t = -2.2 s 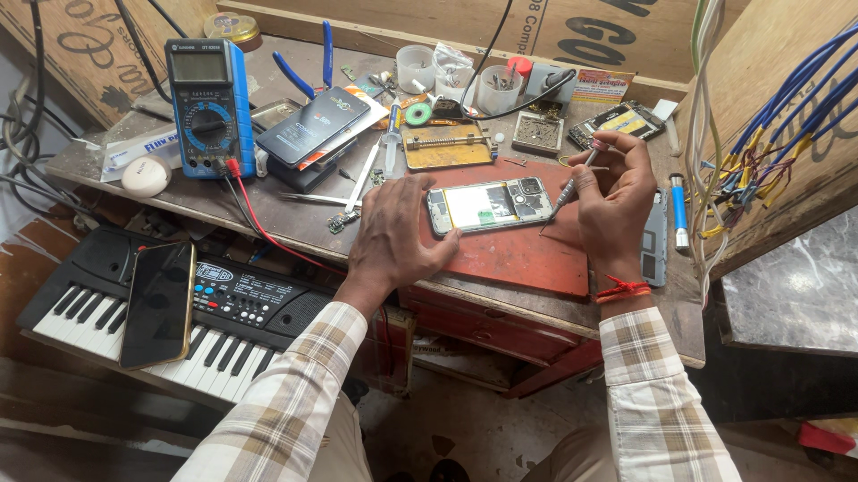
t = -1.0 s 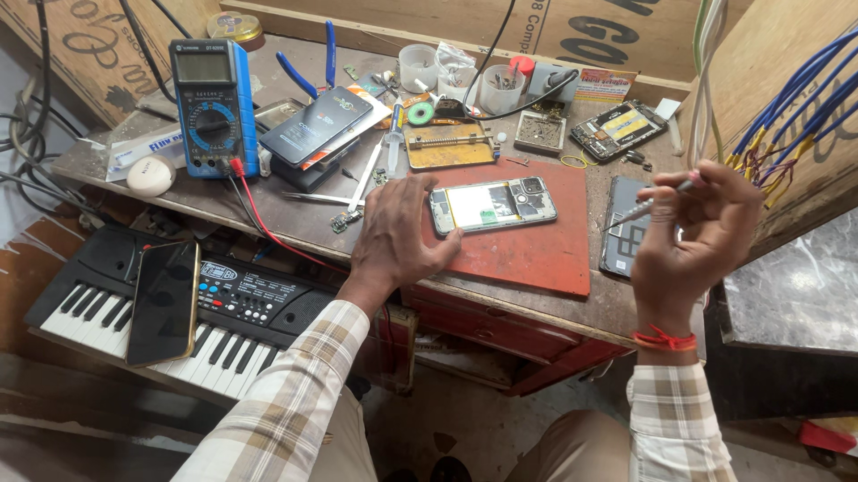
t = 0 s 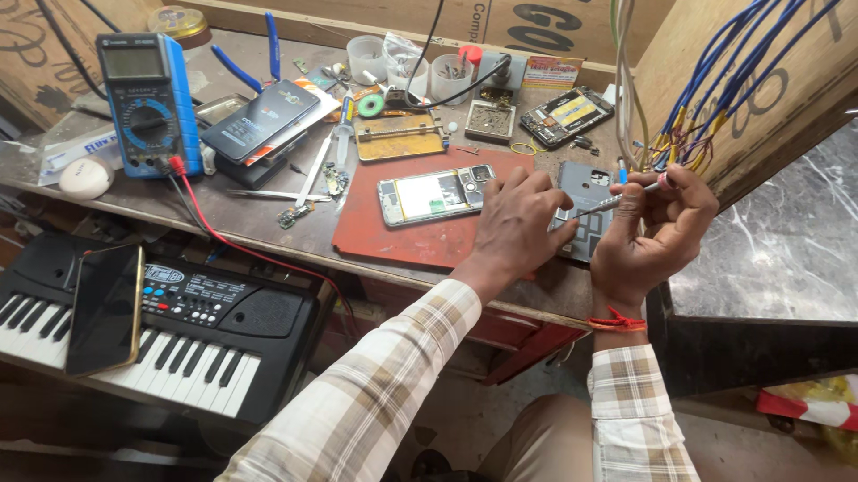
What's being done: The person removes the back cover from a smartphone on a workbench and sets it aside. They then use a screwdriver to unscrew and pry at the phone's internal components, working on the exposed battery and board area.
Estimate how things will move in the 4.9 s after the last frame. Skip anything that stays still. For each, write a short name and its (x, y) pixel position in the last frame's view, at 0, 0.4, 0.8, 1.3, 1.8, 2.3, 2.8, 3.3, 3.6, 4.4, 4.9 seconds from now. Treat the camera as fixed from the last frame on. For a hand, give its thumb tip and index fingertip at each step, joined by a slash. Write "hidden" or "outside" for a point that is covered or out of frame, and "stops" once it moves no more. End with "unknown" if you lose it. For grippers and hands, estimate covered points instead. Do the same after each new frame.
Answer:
silver precision screwdriver with pink cap: (614, 201) (611, 201) (619, 201) (608, 201) (557, 204) (524, 142) (524, 147) stops
left hand: (575, 229)/(563, 207) (572, 223)/(566, 215) (565, 222)/(575, 214) (488, 168)/(485, 145) (420, 217)/(383, 152) (424, 223)/(396, 160) stops
right hand: (638, 182)/(665, 176) (633, 184)/(664, 179) (640, 185)/(673, 182) (615, 186)/(651, 182) (549, 210)/(586, 173) (519, 142)/(551, 98) (518, 148)/(549, 105) (503, 152)/(532, 110) (508, 151)/(535, 107) stops

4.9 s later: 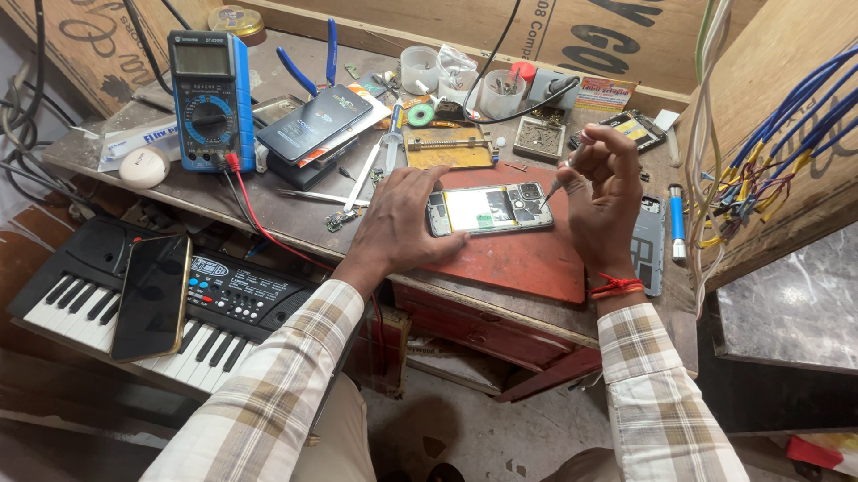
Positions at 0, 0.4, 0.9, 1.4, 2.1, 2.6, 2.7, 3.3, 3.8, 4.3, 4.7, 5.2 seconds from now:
left hand: (461, 236)/(444, 169) (462, 236)/(443, 168) (461, 236)/(443, 167) (461, 236)/(443, 167) (473, 216)/(463, 174) (533, 231)/(519, 182) (533, 230)/(519, 181) (539, 226)/(530, 192) stops
right hand: (560, 167)/(586, 130) (571, 164)/(600, 124) (570, 164)/(599, 125) (569, 165)/(602, 122) (569, 167)/(607, 122) (566, 168)/(605, 123) (565, 169)/(603, 123) (566, 170)/(606, 123) (564, 167)/(610, 124) stops

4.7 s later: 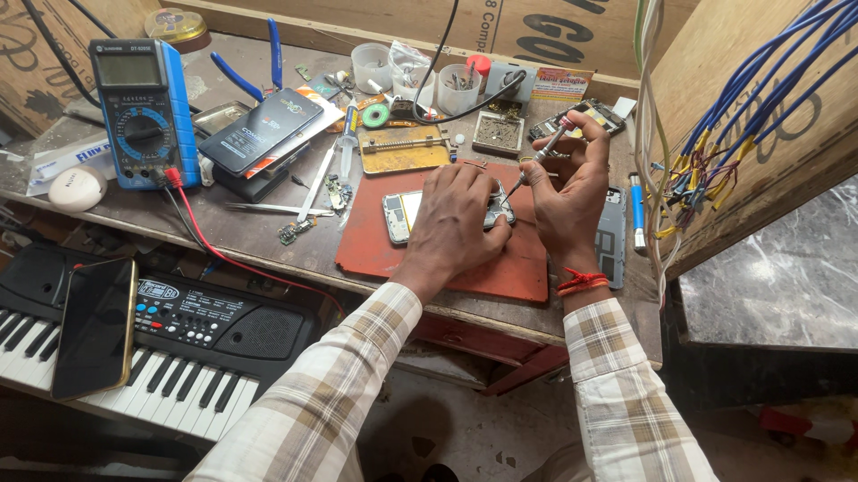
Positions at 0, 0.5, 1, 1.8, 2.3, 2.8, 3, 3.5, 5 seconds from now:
left hand: (501, 220)/(489, 193) (501, 218)/(490, 192) (501, 219)/(490, 192) (502, 219)/(491, 191) (502, 217)/(490, 192) (498, 213)/(489, 198) (489, 210)/(486, 185) (485, 211)/(485, 178) (489, 211)/(488, 175)
right hand: (525, 161)/(568, 116) (527, 160)/(570, 115) (528, 161)/(569, 116) (528, 163)/(565, 110) (535, 165)/(578, 124) (541, 171)/(581, 140) (542, 162)/(589, 128) (531, 159)/(579, 116) (524, 156)/(543, 123)

